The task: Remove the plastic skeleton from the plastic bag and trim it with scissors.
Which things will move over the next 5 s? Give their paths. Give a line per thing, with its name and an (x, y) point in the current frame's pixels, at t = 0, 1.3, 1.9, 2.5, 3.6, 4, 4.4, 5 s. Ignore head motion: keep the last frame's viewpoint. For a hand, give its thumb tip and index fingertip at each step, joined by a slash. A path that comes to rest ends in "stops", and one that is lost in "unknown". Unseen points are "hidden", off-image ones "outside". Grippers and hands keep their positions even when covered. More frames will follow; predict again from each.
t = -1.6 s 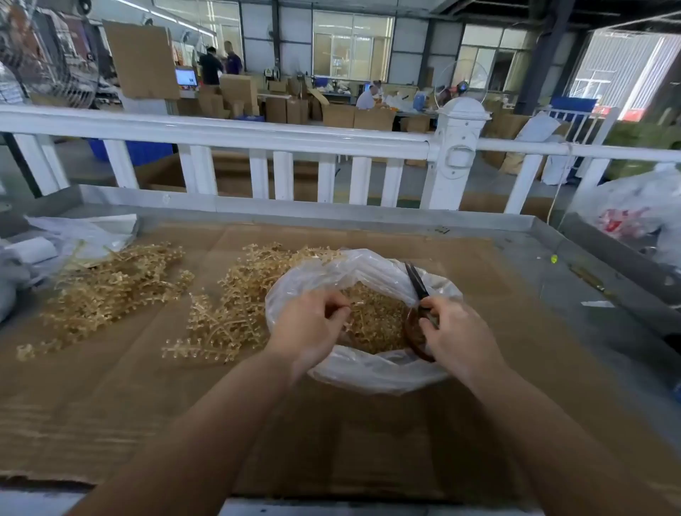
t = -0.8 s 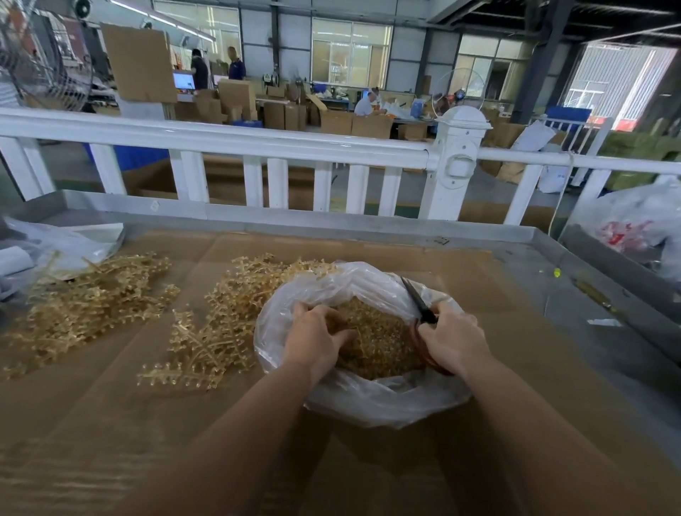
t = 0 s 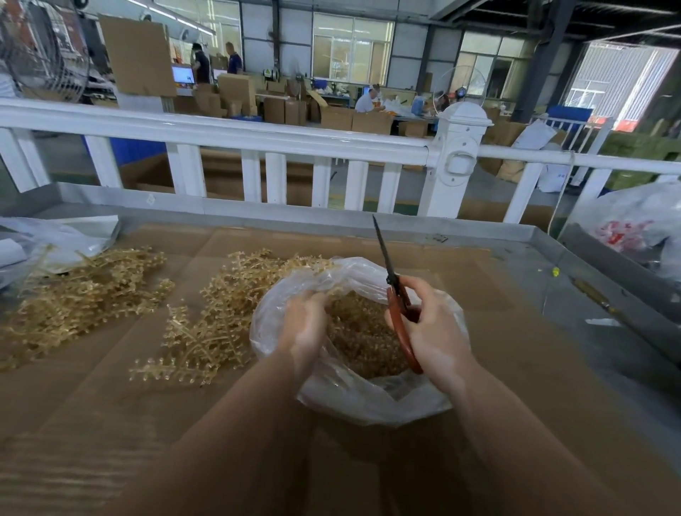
red-handled scissors: (397, 293) (389, 276) (382, 273) (384, 305) (376, 321) (377, 325) (378, 331) (377, 333)
golden plastic sprig: (336, 294) (338, 283) (346, 290) (322, 283) (322, 286) (324, 286) (328, 288) (329, 289)
left hand: (321, 299)/(333, 300) (331, 293)/(337, 258) (365, 309)/(360, 310) (328, 285)/(326, 290) (329, 284)/(326, 288) (333, 290)/(331, 291) (339, 296)/(339, 299) (340, 301)/(346, 302)
right hand: (389, 305)/(389, 276) (377, 294)/(384, 257) (367, 289)/(380, 258) (356, 313)/(369, 300) (352, 327)/(366, 318) (354, 331)/(368, 315) (355, 340)/(373, 324) (352, 344)/(373, 327)

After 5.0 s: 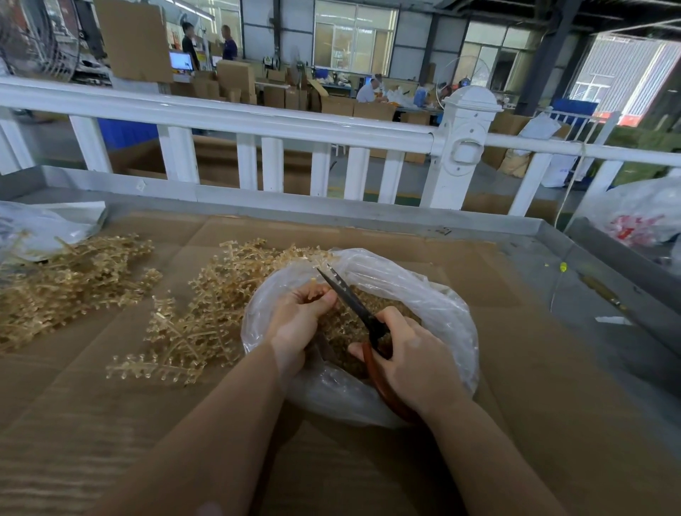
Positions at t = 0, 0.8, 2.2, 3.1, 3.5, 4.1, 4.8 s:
red-handled scissors: (375, 330) (377, 329) (385, 327) (378, 323) (380, 323) (381, 325) (387, 305)
golden plastic sprig: (325, 282) (325, 284) (324, 280) (325, 287) (328, 286) (330, 289) (343, 301)
left hand: (335, 295)/(342, 296) (340, 286)/(327, 287) (337, 283)/(335, 281) (334, 291)/(341, 287) (337, 290)/(343, 290) (340, 295)/(344, 293) (345, 326)/(344, 290)
right hand: (348, 341)/(371, 323) (352, 338)/(372, 318) (361, 343)/(381, 319) (354, 335)/(368, 314) (354, 335)/(371, 317) (356, 335)/(374, 320) (368, 308)/(374, 295)

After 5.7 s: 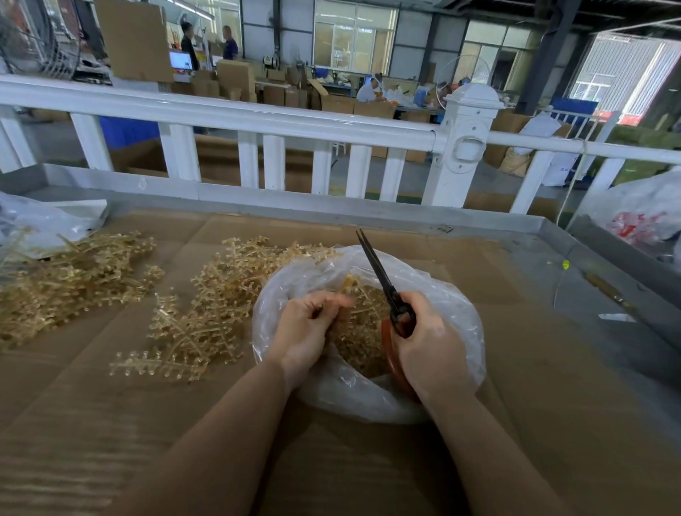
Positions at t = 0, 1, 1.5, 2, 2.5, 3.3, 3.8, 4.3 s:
red-handled scissors: (397, 309) (380, 323) (381, 324) (387, 311) (382, 318) (378, 325) stops
golden plastic sprig: (348, 302) (321, 289) (322, 286) (326, 278) (320, 279) (311, 286) stops
left hand: (339, 302)/(355, 302) (337, 304)/(339, 287) (339, 305)/(324, 279) (340, 295)/(337, 283) (343, 293)/(330, 278) (334, 299)/(325, 286) (336, 300)/(330, 290) (333, 297)/(324, 286)
right hand: (383, 318)/(389, 295) (360, 342)/(378, 312) (360, 341)/(378, 311) (365, 322)/(381, 298) (360, 334)/(378, 304) (356, 346)/(373, 310) stops

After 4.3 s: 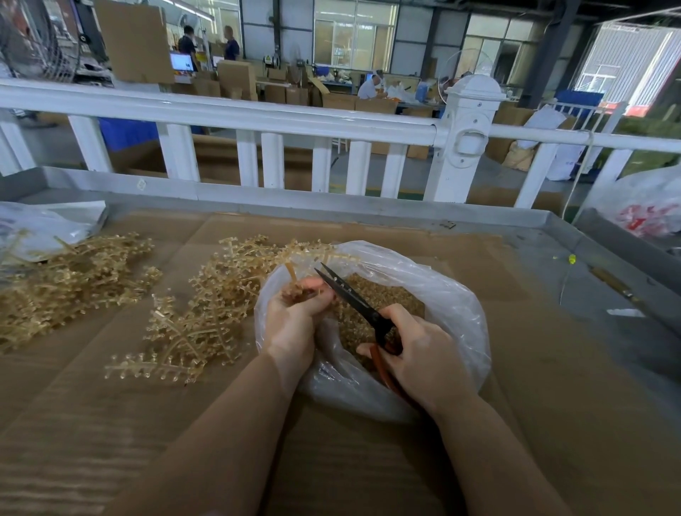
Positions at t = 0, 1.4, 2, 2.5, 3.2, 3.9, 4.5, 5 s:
left hand: (332, 296)/(322, 285) (329, 294)/(325, 282) (330, 298)/(330, 285) (331, 300)/(333, 285) (327, 277)/(342, 290) (334, 297)/(325, 272) (329, 303)/(321, 269) (328, 300)/(321, 269)

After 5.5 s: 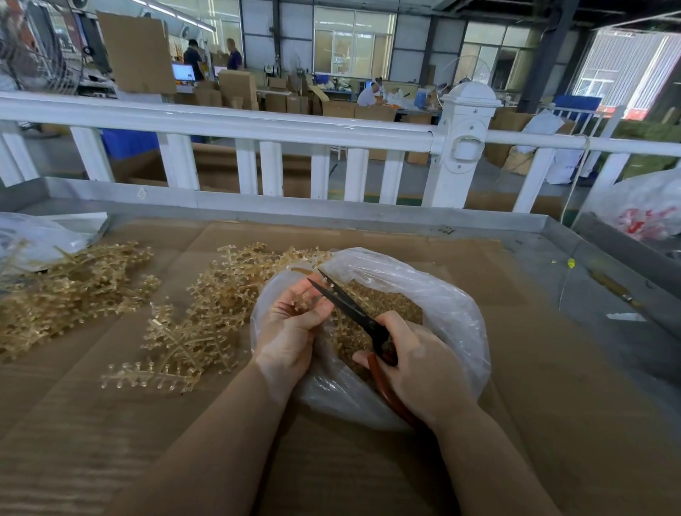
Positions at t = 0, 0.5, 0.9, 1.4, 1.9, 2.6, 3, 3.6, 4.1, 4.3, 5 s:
golden plastic sprig: (311, 285) (311, 288) (310, 287) (312, 287) (312, 288) (314, 287) (316, 288) (329, 298) (320, 296) (329, 289) (327, 294)
left hand: (331, 310)/(326, 287) (330, 309)/(327, 284) (329, 310)/(328, 282) (330, 309)/(324, 283) (331, 309)/(323, 285) (331, 311)/(323, 283) (330, 311)/(323, 284) (337, 307)/(338, 296) (324, 302)/(314, 288) (330, 305)/(331, 279) (331, 308)/(320, 282)
right hand: (351, 348)/(368, 321) (352, 347)/(369, 317) (349, 346)/(367, 318) (349, 346)/(370, 322) (350, 348)/(369, 323) (353, 344)/(371, 314) (352, 343)/(370, 318) (365, 336)/(377, 311) (356, 345)/(372, 323) stops

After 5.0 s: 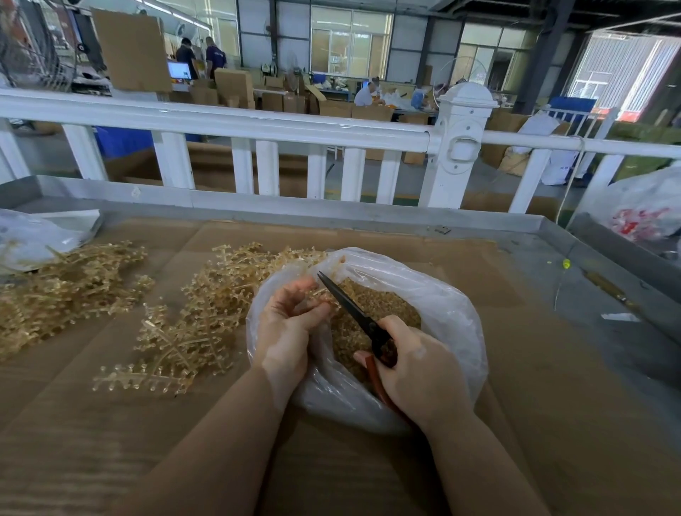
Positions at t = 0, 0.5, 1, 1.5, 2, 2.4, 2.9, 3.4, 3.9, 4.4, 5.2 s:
golden plastic sprig: (322, 295) (325, 297) (329, 290) (335, 292) (338, 298) (326, 292) (314, 297) (333, 302) (323, 303) (318, 300) (313, 297)
left hand: (327, 309)/(316, 283) (325, 305)/(306, 293) (331, 298)/(328, 297) (341, 297)/(341, 310) (337, 317)/(340, 296) (329, 308)/(324, 286) (312, 306)/(312, 279) (332, 322)/(337, 299) (328, 321)/(329, 290) (323, 313)/(319, 282) (314, 308)/(306, 279)

